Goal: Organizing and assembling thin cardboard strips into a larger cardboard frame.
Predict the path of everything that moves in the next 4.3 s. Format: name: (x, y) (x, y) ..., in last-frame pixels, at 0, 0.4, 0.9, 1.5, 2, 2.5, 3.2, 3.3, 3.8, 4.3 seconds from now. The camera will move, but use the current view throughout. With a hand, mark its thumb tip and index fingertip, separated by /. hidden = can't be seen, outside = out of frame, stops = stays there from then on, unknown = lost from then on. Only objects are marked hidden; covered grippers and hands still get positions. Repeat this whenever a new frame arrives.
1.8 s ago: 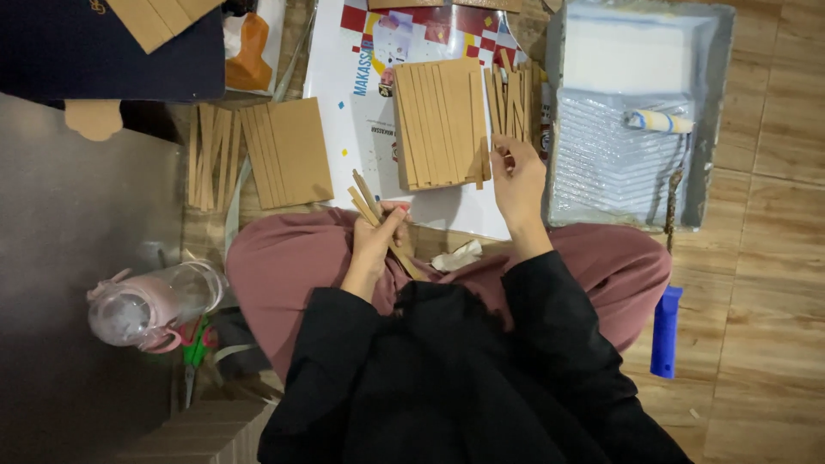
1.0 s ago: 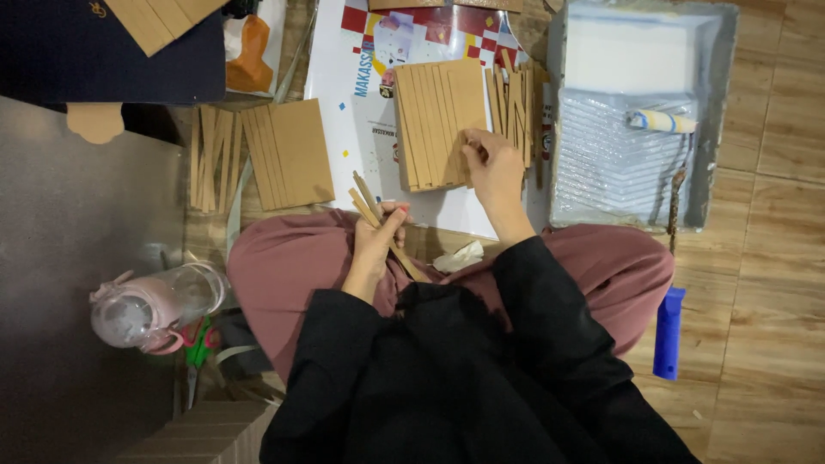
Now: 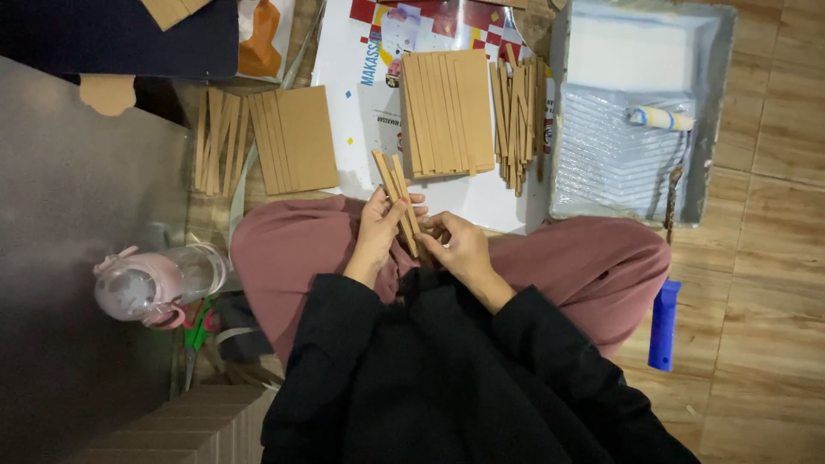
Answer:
thin cardboard strip: hidden (408, 202) (416, 194) (467, 140) (472, 112) (473, 110) hidden hidden hidden hidden
right hand: (419, 237)/(428, 226) (417, 240)/(426, 231) (428, 224)/(429, 221) (470, 176)/(477, 164) (483, 149)/(481, 138) (482, 147)/(479, 134) (412, 231)/(419, 220) (412, 233)/(419, 221) (423, 231)/(423, 222) (423, 218)/(420, 211)

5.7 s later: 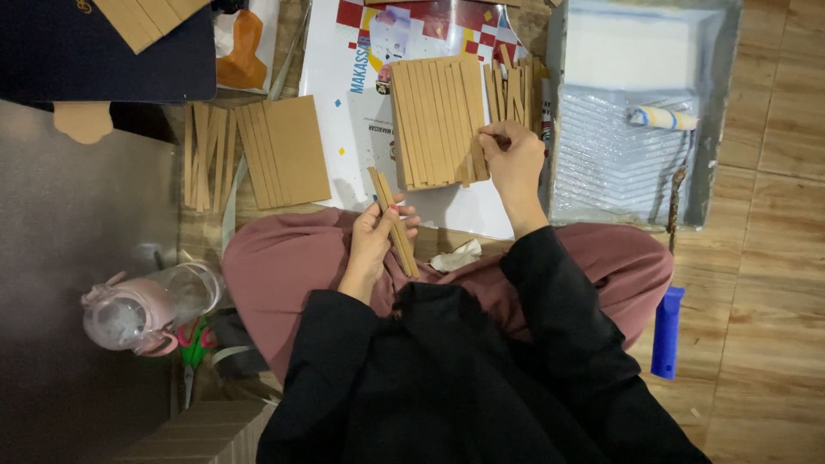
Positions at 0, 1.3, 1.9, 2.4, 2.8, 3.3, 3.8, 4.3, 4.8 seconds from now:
thin cardboard strip: hidden hidden hidden hidden hidden (545, 122) (489, 121) stops
right hand: (486, 138)/(485, 131) (515, 124)/(511, 119) (494, 128)/(500, 126) (489, 139)/(496, 136) (486, 140)/(493, 140) (539, 135)/(543, 126) (488, 132)/(489, 118) (496, 129)/(495, 121) (490, 141)/(490, 120)

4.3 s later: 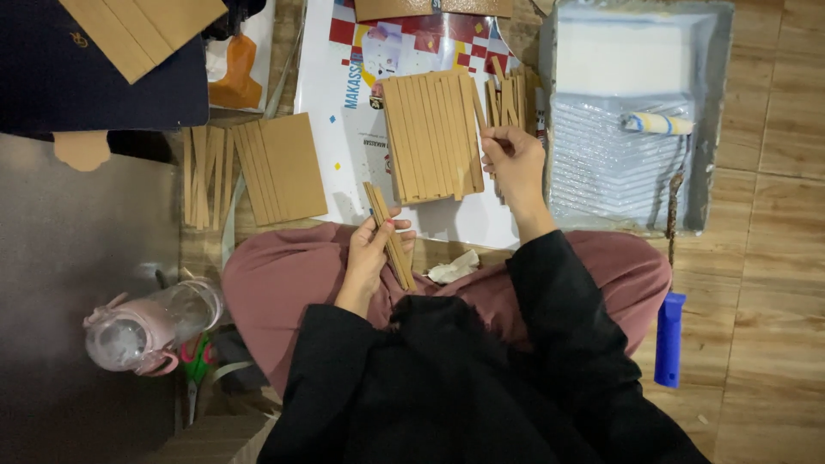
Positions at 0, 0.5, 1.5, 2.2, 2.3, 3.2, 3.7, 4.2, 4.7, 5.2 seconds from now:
thin cardboard strip: hidden hidden hidden hidden hidden hidden (514, 123) (509, 118) (509, 127) (476, 130)
right hand: (487, 142)/(486, 133) (481, 154)/(481, 133) (536, 134)/(534, 127) (482, 155)/(485, 158) (495, 145)/(494, 144) (501, 147)/(506, 139) (498, 148)/(504, 144) (507, 140)/(517, 125) (508, 155)/(515, 143) (487, 149)/(489, 137)

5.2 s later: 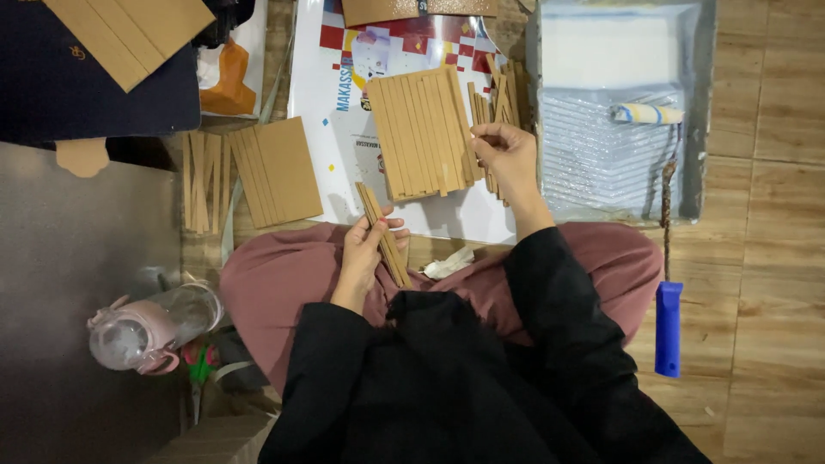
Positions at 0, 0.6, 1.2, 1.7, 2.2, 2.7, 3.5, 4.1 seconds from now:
right hand: (473, 141)/(475, 130) (468, 143)/(469, 133) (469, 150)/(470, 131) (461, 151)/(464, 132) (516, 138)/(512, 132) (486, 137)/(493, 130) stops

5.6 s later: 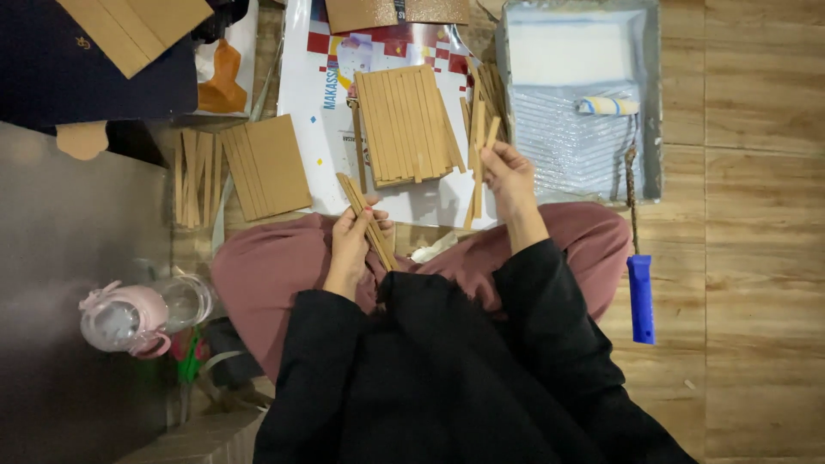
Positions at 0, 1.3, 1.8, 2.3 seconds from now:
thin cardboard strip: (478, 160) (415, 213) (417, 223) (414, 212)
thin cardboard strip: (482, 173) (399, 221) (399, 226) (407, 221)
left hand: (369, 209)/(374, 200) (405, 233)/(402, 233) (399, 230)/(397, 223) (409, 233)/(406, 230)
right hand: (482, 151)/(484, 147) (417, 209)/(415, 201) (419, 213)/(419, 203) (416, 203)/(418, 191)

